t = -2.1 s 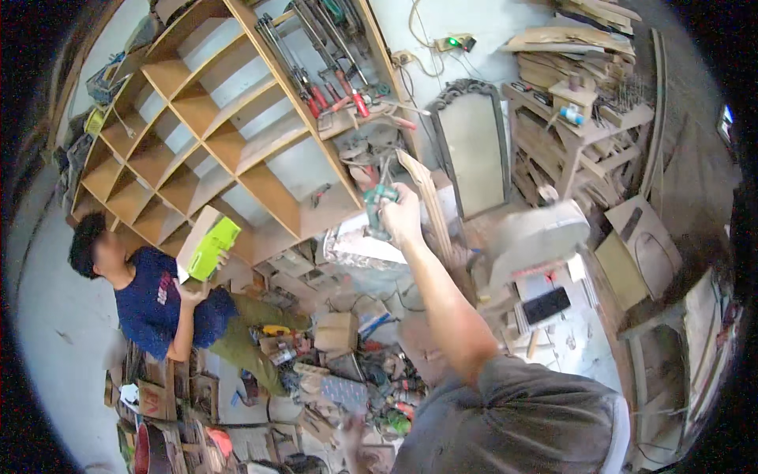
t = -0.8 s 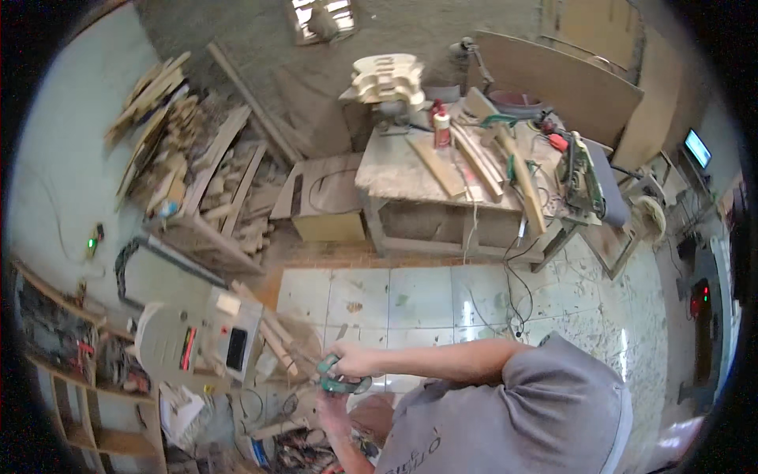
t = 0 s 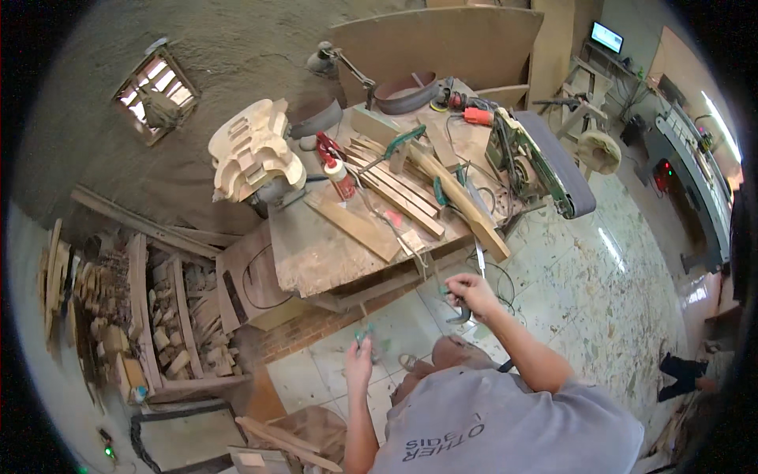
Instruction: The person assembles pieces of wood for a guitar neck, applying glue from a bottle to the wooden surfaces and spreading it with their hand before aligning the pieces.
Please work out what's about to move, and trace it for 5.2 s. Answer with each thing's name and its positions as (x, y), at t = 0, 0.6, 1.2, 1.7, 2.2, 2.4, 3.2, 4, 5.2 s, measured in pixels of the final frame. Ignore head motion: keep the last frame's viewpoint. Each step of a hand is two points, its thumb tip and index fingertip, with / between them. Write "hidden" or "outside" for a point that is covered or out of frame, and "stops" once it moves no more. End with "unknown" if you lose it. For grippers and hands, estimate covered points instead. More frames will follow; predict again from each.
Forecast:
medium green C-clamp: (456, 303) (441, 189) (426, 177) (428, 174) (424, 169) (425, 170) (426, 171) (426, 174) (430, 176)
small green C-clamp: (364, 335) (359, 250) (365, 237) stops
left hand: (367, 341)/(366, 340) (362, 257)/(356, 260) (411, 187)/(416, 198) (413, 171)/(414, 182) stops
right hand: (449, 285)/(444, 284) (447, 174)/(445, 172) (429, 160)/(430, 159) (443, 150)/(442, 146) (441, 145)/(434, 141) (442, 147)/(435, 145) (435, 145)/(434, 149) (435, 151)/(431, 154) (435, 153)/(441, 162)

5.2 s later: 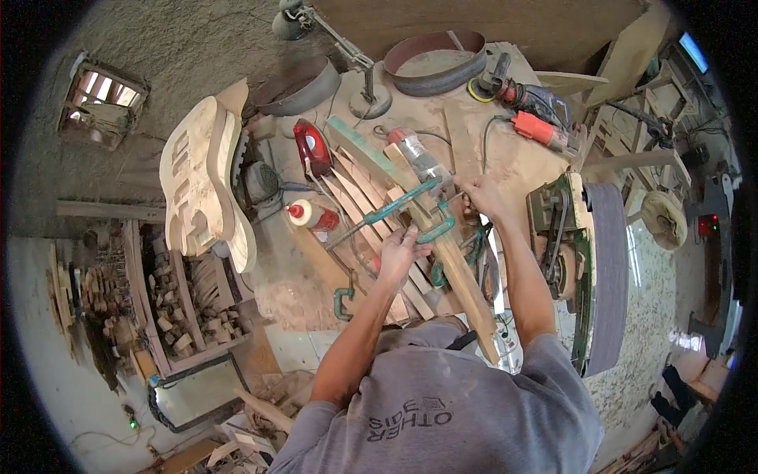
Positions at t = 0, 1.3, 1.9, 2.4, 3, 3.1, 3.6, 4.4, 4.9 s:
left hand: (413, 223)/(419, 231) (413, 221)/(418, 231) (411, 220)/(418, 228) (410, 220)/(415, 228) (417, 225)/(421, 234) (417, 225)/(422, 234) (410, 223)/(417, 233) (421, 235)/(414, 228) (432, 247)/(424, 231)
right hand: (456, 187)/(462, 199) (458, 190)/(452, 181) (464, 188)/(456, 179) (458, 191)/(455, 191) (462, 198)/(454, 186) (462, 202)/(453, 189) (459, 198)/(452, 186) (456, 195)/(456, 190) (456, 195)/(458, 191)

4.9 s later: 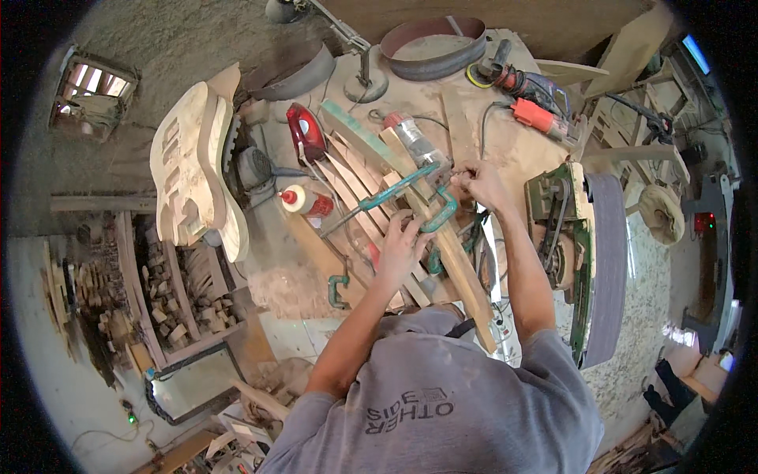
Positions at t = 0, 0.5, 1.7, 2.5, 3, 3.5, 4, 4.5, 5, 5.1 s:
medium green C-clamp: (442, 213) (427, 195) (435, 211) (433, 211) (433, 208) (434, 207) (433, 210) (433, 212) (438, 212) (440, 213)
left hand: (428, 233)/(420, 217) (410, 218)/(407, 211) (404, 230)/(408, 217) (407, 210)/(405, 205) (407, 207)/(405, 203) (408, 205)/(407, 202) (408, 208)/(407, 207) (407, 210)/(404, 210) (409, 208)/(411, 206) (410, 210)/(414, 206)

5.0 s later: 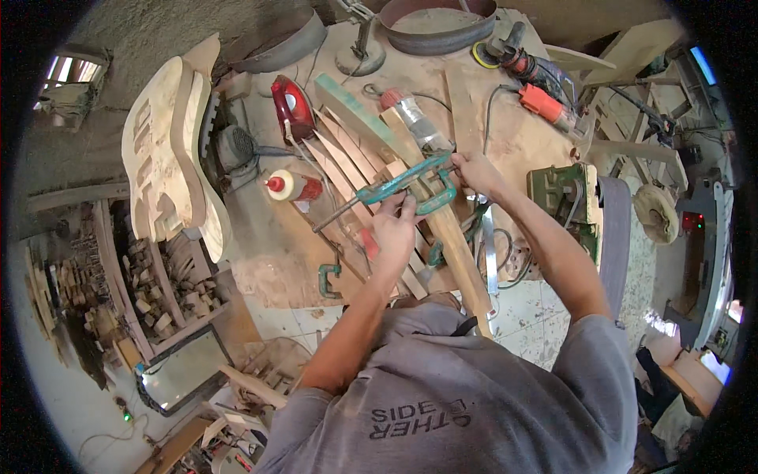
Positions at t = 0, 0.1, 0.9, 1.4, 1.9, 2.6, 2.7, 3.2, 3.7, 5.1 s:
medium green C-clamp: (438, 199) (436, 199) (433, 199) (445, 205) (485, 223) (467, 207) (460, 212) (445, 195) (417, 200) (446, 211)
small green C-clamp: (327, 278) (327, 278) (327, 278) (327, 278) (327, 278) (327, 278) (327, 278) (327, 278) (327, 278) (347, 238)
clamped wooden guitar neck assembly: (441, 219) (441, 219) (438, 208) (451, 209) (475, 196) (452, 226) (448, 230) (443, 222) (450, 221) (455, 229)
left hand: (409, 196)/(410, 193) (409, 197)/(413, 193) (395, 216)/(398, 210) (448, 211)/(456, 200) (477, 228)/(472, 195) (458, 226)/(436, 202) (454, 231)/(432, 209) (449, 217)/(421, 200) (449, 213)/(430, 198) (348, 243)/(347, 240)
right hand: (451, 156)/(448, 163) (451, 161)/(451, 170) (440, 259)/(468, 219) (462, 255)/(479, 216) (481, 271)/(517, 226) (464, 265)/(450, 235) (460, 263)/(449, 235) (459, 257)/(452, 226) (460, 260)/(457, 239) (480, 247)/(478, 240)

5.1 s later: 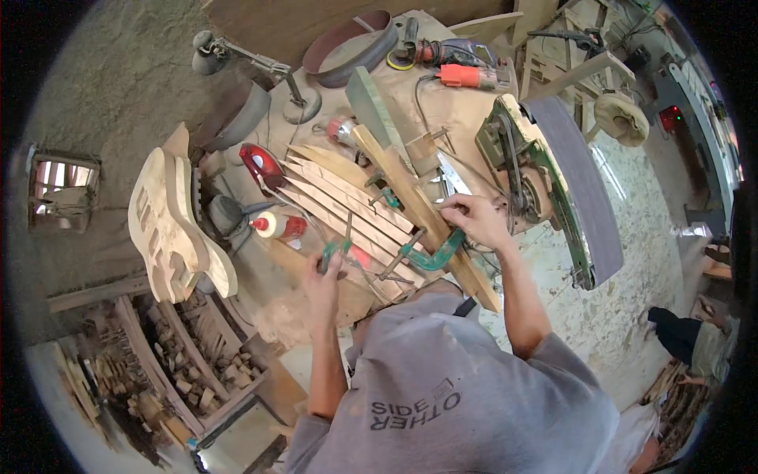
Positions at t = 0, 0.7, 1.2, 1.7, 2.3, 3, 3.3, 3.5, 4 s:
small green C-clamp: (333, 251) (404, 202) stops
left hand: (334, 255)/(334, 254) (393, 217)/(399, 215) (371, 209)/(364, 206) (365, 197)/(353, 208) (354, 198)/(356, 199) (364, 207)/(366, 215) (372, 207)/(361, 202) (358, 200)/(361, 216) (363, 201)/(369, 215)
right hand: (447, 214)/(446, 211) (432, 208)/(423, 192) (426, 198)/(422, 186) stops

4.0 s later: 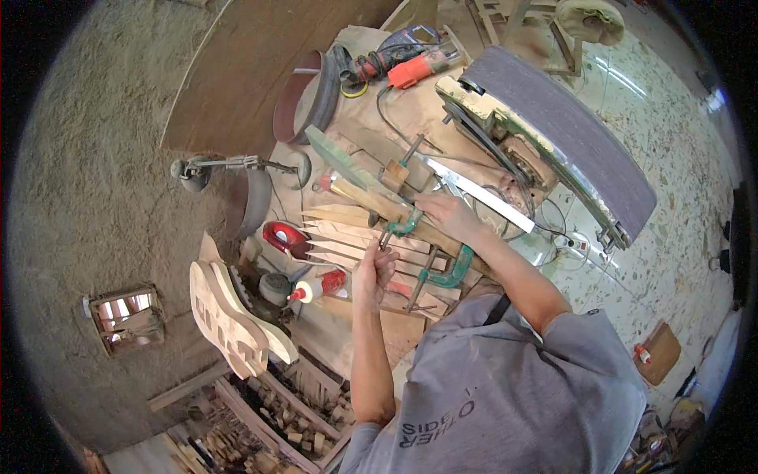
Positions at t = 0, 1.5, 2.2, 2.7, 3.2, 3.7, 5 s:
small green C-clamp: (405, 225) (403, 222) (407, 221) (410, 220) (410, 219) (410, 219) (418, 215)
left hand: (374, 241)/(387, 250) (391, 240)/(381, 235) (387, 241)/(385, 244) (384, 239)/(392, 243) (381, 237)/(398, 245) (386, 231)/(395, 236) (381, 230)/(410, 241)
right hand: (428, 213)/(419, 206) (427, 212)/(420, 203) (427, 210)/(421, 203) (430, 209)/(422, 202) (430, 209)/(423, 201) (430, 209)/(422, 201) (437, 201)/(427, 185)

